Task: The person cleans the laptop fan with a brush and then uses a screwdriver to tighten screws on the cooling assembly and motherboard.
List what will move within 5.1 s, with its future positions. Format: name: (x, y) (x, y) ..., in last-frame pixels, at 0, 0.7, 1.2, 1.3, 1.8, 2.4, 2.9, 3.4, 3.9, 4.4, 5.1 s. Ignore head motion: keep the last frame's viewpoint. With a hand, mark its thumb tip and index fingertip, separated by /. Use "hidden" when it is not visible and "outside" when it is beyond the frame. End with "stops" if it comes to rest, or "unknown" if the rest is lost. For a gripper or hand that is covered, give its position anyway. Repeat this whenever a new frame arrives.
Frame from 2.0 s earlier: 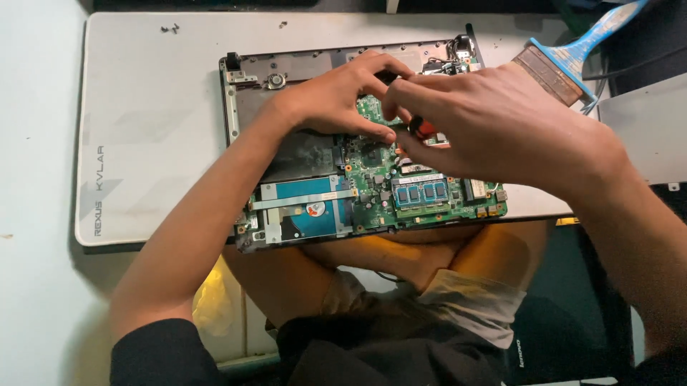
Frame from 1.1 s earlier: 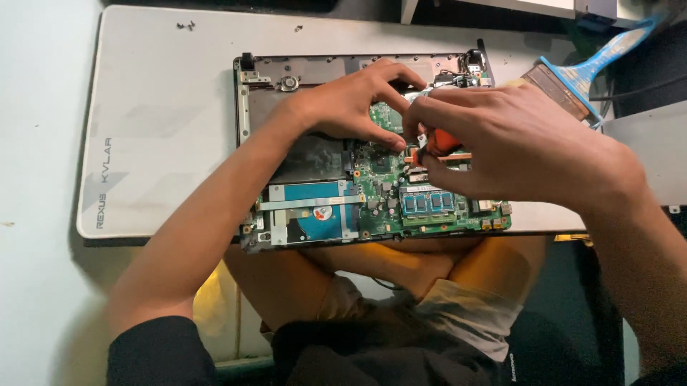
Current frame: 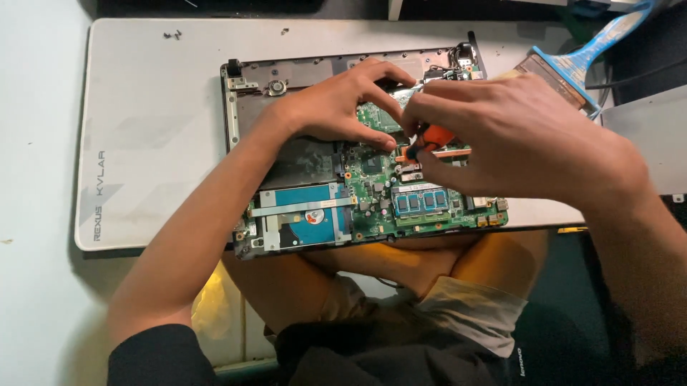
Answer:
orange and black screwdriver: (432, 138) (483, 127) (481, 137) (482, 140) (494, 152) (447, 156) (475, 126) (468, 143) (471, 131) (477, 123) (475, 127)
right hand: (416, 156)/(421, 124) (467, 144)/(476, 118) (464, 144)/(487, 129) (466, 145)/(492, 132) (478, 158)/(484, 144) (455, 161)/(469, 157) (432, 137)/(475, 121) (455, 164)/(448, 129) (451, 145)/(470, 125) (448, 145)/(468, 118) (456, 152)/(470, 119)

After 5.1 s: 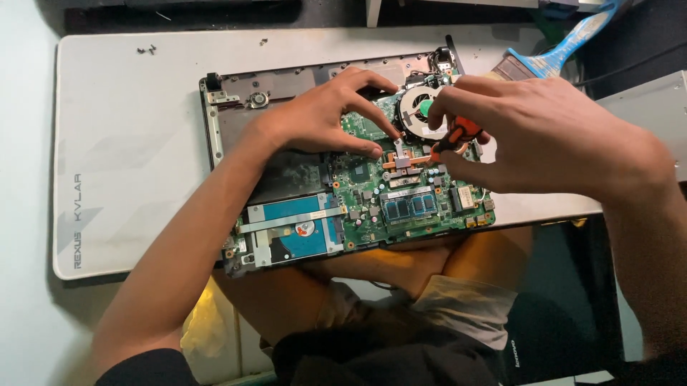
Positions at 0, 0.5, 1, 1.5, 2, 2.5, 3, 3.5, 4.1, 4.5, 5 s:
orange and black screwdriver: (459, 134) (469, 133) (456, 131) (460, 138) (459, 136) (464, 135) (460, 130) (495, 143) (468, 160) stops
right hand: (442, 159)/(454, 126) (438, 148)/(446, 120) (432, 163)/(449, 126) (444, 162)/(444, 124) (451, 150)/(448, 127) (441, 150)/(449, 134) (431, 158)/(438, 123) (464, 139)/(451, 108) (439, 162)/(434, 153) stops

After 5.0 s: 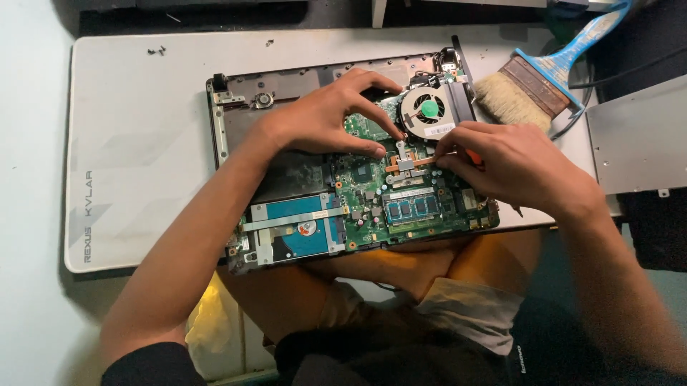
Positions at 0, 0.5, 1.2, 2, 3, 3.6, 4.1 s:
orange and black screwdriver: (473, 159) (506, 103) (482, 112) (507, 89) (492, 111) stops
left hand: (383, 156)/(399, 141) (386, 138)/(389, 133) (391, 134)/(399, 117) (388, 135)/(397, 119) (381, 130)/(380, 122) (442, 182)/(463, 85) (422, 134)/(425, 81)
right hand: (442, 165)/(438, 152) (454, 141)/(474, 66) (438, 152)/(451, 76) (470, 97)/(479, 53) (468, 170)/(477, 171) (473, 170)/(474, 169) (517, 146)/(515, 140)

